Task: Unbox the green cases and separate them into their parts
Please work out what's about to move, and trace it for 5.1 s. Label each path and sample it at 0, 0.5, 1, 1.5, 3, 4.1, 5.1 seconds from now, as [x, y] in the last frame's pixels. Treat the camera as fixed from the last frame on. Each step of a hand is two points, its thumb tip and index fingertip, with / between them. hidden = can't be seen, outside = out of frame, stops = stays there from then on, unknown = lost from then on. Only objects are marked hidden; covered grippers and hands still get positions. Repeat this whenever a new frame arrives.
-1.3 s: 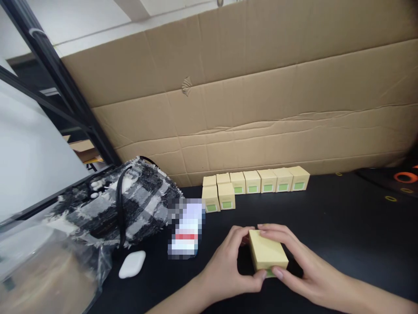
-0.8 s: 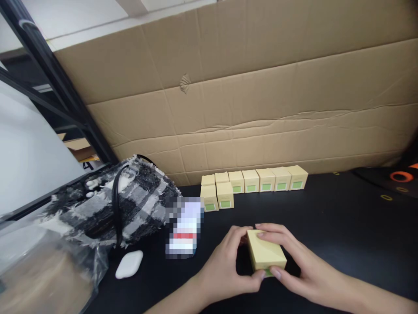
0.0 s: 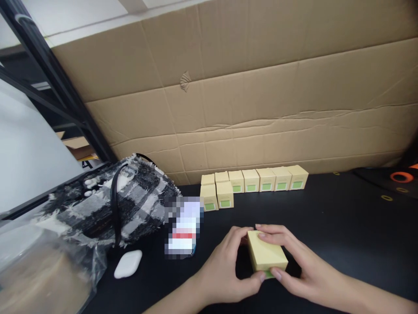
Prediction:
small tan carton with green label: [267, 253] [271, 253] [268, 256] [260, 249] [246, 236] [345, 194] [351, 203]
green case with clear base: hidden hidden hidden [253, 239] [283, 244] stops
left hand: [260, 279]/[260, 236] [255, 272]/[258, 233] [244, 261]/[256, 225] [239, 252]/[248, 235] [243, 235]/[235, 232] [241, 231]/[239, 227] [261, 242]/[264, 227]
right hand: [275, 268]/[261, 240] [284, 269]/[265, 249] [280, 261]/[267, 256] [285, 265]/[269, 260] [290, 275]/[264, 263] [365, 195]/[339, 196] [298, 187]/[289, 169]

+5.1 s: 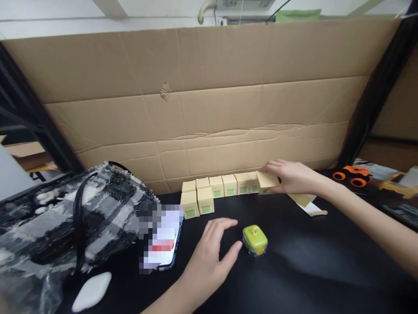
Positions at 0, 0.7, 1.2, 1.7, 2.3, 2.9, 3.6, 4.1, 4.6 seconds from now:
small tan carton with green label: [267, 181] [224, 237] [225, 243] [209, 225] [204, 217] [209, 218] [207, 245] [296, 185] [301, 188]
green case with clear base: hidden hidden [221, 233] [236, 220] [231, 261] stops
left hand: [237, 242]/[240, 227] [226, 249]/[221, 213] [217, 253]/[220, 234] [200, 237]/[205, 218] [205, 214]/[205, 208] [208, 216]/[219, 217] [211, 218]/[214, 214] [201, 212]/[208, 214] [205, 214]/[207, 216]
right hand: [268, 189]/[261, 174] [232, 254]/[234, 223] [237, 247]/[228, 242] [245, 209]/[245, 214] [233, 246]/[218, 237] [248, 248]/[226, 243] [225, 261]/[210, 250] [311, 186]/[296, 185] [298, 197]/[307, 194]

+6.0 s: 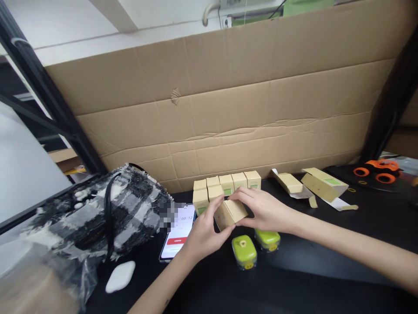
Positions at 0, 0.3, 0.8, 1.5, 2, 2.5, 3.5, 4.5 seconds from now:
small tan carton with green label: [230, 214] [227, 212] [235, 222] [209, 197] [217, 207] [218, 226] [300, 177] [293, 180]
small tan carton with green label: [253, 181] [253, 181] [253, 181] [253, 181] [253, 181] [253, 181] [253, 181] [257, 191]
green case with clear base: hidden hidden [232, 211] [241, 216] hidden hidden [235, 223] [235, 223]
left hand: [231, 225]/[224, 197] [226, 222]/[223, 197] [230, 227]/[230, 213] [211, 202]/[197, 191] [217, 202]/[219, 198] [222, 206]/[211, 203] [225, 213]/[224, 212] [231, 224]/[223, 204]
right hand: [238, 221]/[230, 202] [237, 213]/[241, 205] [236, 213]/[233, 211] [246, 206]/[246, 206] [238, 219]/[225, 216] [238, 234]/[223, 233] [319, 177]/[297, 173] [257, 196]/[247, 177]

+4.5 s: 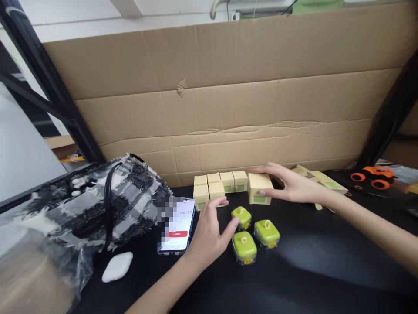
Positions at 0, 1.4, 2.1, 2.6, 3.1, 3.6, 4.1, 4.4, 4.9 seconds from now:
small tan carton with green label: [260, 188] [244, 218] [216, 193] [220, 197] [221, 199] [228, 208] [226, 206] [228, 210] [240, 238]
green case with clear base: hidden [236, 208] [255, 202] [255, 205] [256, 209] [256, 213] stops
left hand: [234, 219]/[227, 200] [231, 223]/[238, 213] [219, 199]/[202, 188] [218, 196]/[223, 194] [218, 195]/[224, 194] [219, 195]/[220, 198] [217, 193]/[225, 186] [219, 196]/[225, 191] [235, 209]/[230, 201]
right hand: [261, 194]/[251, 174] [240, 210]/[239, 210] [257, 194]/[259, 196] [244, 218]/[232, 207] [242, 215]/[234, 204] [242, 239]/[232, 235] [248, 219]/[235, 214] [249, 223]/[235, 218] [254, 253]/[237, 242]

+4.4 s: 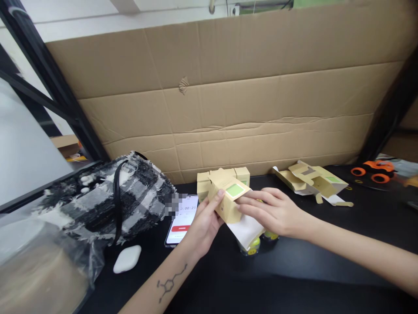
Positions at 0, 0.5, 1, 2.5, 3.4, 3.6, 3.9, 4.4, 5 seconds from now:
small tan carton with green label: [233, 202] [245, 226] [369, 151] [373, 196] stops
small tan carton with green label: [220, 185] [220, 185] [220, 185] [225, 192] [236, 210] [241, 214] [243, 213] [213, 188] [217, 194]
green case with clear base: hidden hidden hidden hidden [229, 201] [233, 198] [234, 201] [247, 181] hidden
left hand: [223, 190]/[228, 186] [239, 202]/[233, 195] [232, 197]/[227, 193] [228, 206]/[220, 185] [225, 213]/[227, 199] [227, 212]/[235, 203] [227, 212]/[234, 200] [220, 196]/[200, 186] [219, 191]/[220, 184]
right hand: [252, 214]/[239, 211] [258, 241]/[242, 232] [368, 152]/[361, 148] [231, 200]/[226, 184] [241, 207]/[237, 207] [239, 211]/[235, 206] [239, 199]/[238, 201] [248, 171]/[251, 175] [244, 206]/[232, 197]

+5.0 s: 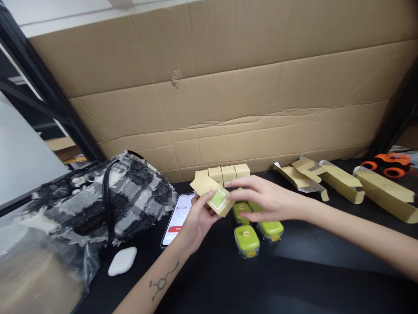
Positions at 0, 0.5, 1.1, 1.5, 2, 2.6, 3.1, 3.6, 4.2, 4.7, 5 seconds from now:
small tan carton with green label: [213, 194] [216, 189] [215, 195] [216, 206] [222, 215] [221, 218] [235, 209] [338, 163] [345, 167] stops
small tan carton with green label: [242, 171] [242, 171] [242, 171] [242, 171] [242, 171] [242, 171] [242, 171] [242, 171] [242, 171] [245, 172] [233, 209]
left hand: [215, 191]/[217, 184] [218, 193]/[217, 185] [212, 191]/[219, 190] [218, 193]/[214, 183] [222, 194]/[227, 191] [222, 196]/[227, 192] [218, 193]/[212, 189] [228, 200]/[224, 197] [233, 207]/[231, 208] [229, 207]/[229, 200] [239, 224]/[231, 189]
right hand: [241, 207]/[228, 197] [242, 208]/[227, 208] [241, 224]/[231, 223] [234, 220]/[219, 219] [240, 228]/[234, 226] [238, 220]/[225, 228] [251, 212]/[237, 207] [336, 170]/[326, 157] [250, 172]/[243, 163] [246, 181]/[239, 162] [242, 218]/[229, 192]

